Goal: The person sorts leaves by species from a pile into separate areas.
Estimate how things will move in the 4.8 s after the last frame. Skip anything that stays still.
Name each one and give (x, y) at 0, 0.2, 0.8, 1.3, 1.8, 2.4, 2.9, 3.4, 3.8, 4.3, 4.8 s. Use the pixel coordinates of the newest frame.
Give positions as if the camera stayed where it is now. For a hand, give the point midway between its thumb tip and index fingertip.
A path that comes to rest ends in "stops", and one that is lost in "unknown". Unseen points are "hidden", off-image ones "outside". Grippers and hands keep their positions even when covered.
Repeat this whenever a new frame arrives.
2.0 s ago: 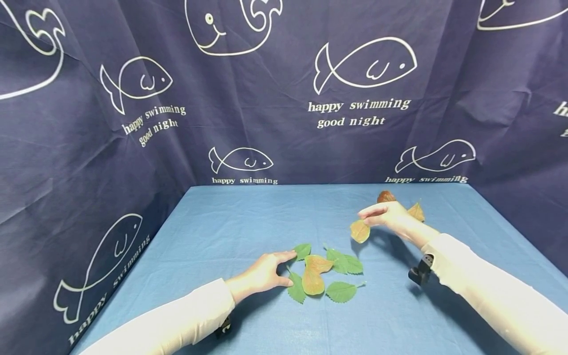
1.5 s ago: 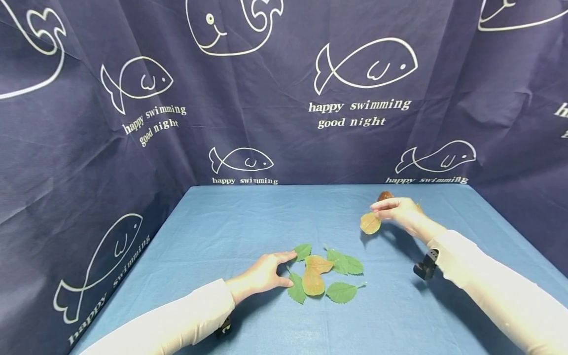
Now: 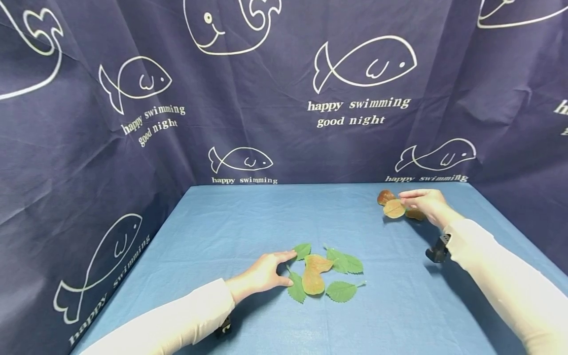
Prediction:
right hand: (403, 199) (403, 202) (406, 203) (411, 195) (411, 191) (399, 192) (394, 194) (391, 198) (381, 201) (376, 203) (372, 206)

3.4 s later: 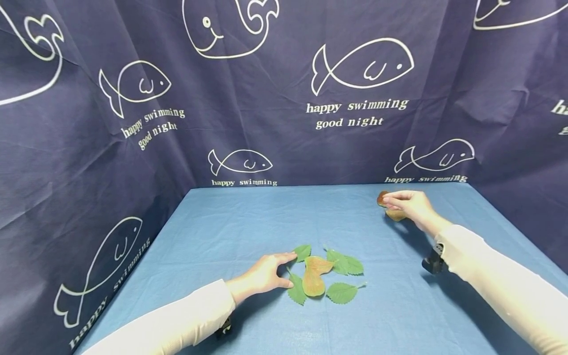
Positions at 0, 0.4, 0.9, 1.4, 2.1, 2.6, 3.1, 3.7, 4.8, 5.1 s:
right hand: (390, 199) (381, 202) (375, 204) (371, 207) (360, 211) (348, 217) (335, 227) (320, 248) (314, 262) (313, 266)

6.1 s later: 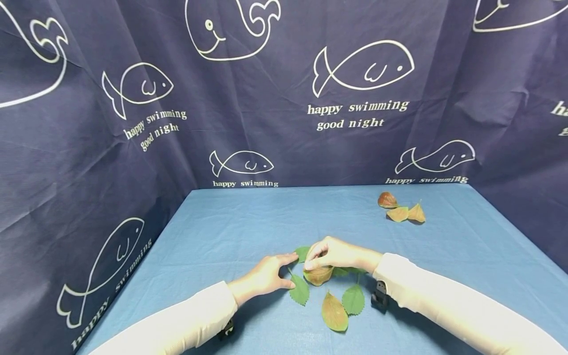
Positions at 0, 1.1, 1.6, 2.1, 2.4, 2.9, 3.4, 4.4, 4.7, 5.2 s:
pointed yellow-orange leaf: (318, 275) (317, 283) (317, 283) (317, 279) (315, 264) (323, 247) (337, 226) (362, 197) (371, 196) (377, 201)
oval green leaf: (339, 272) (340, 281) (338, 285) stops
right hand: (312, 269) (316, 280) (318, 281) (319, 274) (321, 258) (331, 238) (345, 218) (376, 194) (384, 194) (389, 201)

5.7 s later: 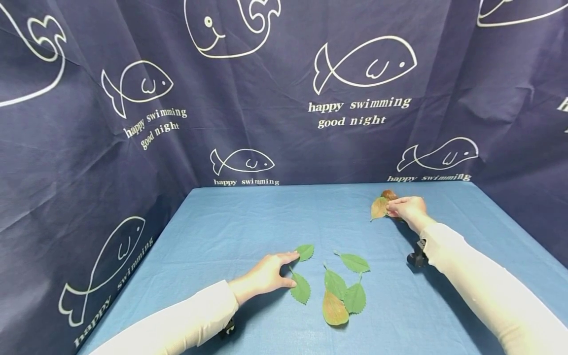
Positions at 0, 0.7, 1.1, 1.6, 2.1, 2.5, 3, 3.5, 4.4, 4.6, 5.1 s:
right hand: (393, 207) (405, 197) (402, 197) (400, 199) (387, 202) (378, 204) (371, 214) (356, 234) (337, 283) (335, 292) (333, 306)

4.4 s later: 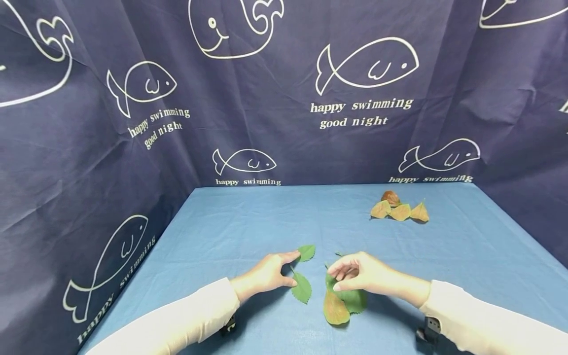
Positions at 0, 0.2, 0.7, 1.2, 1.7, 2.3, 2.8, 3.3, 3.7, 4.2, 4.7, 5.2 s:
large yellow-orange leaf: (336, 310) (336, 310) (336, 313) (336, 313) (336, 314) (334, 298) (339, 264) (346, 252) (355, 239) (372, 223) (374, 205) (371, 196)
right hand: (338, 283) (337, 291) (334, 305) (335, 308) (338, 314) (336, 293) (344, 263) (352, 247) (365, 235) (381, 220) (383, 201) (383, 194)

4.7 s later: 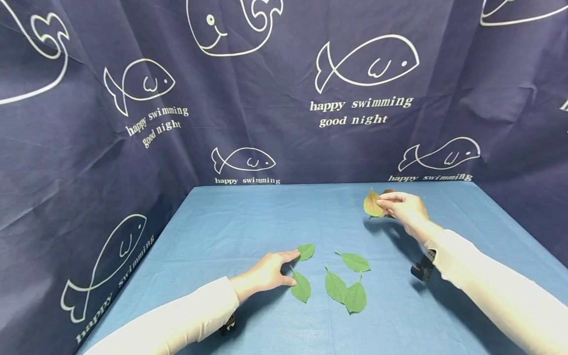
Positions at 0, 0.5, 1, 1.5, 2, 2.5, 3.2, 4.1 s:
right hand: (383, 200) (383, 193) (383, 194) (383, 199) (387, 197) (393, 192) (392, 188) (374, 204)

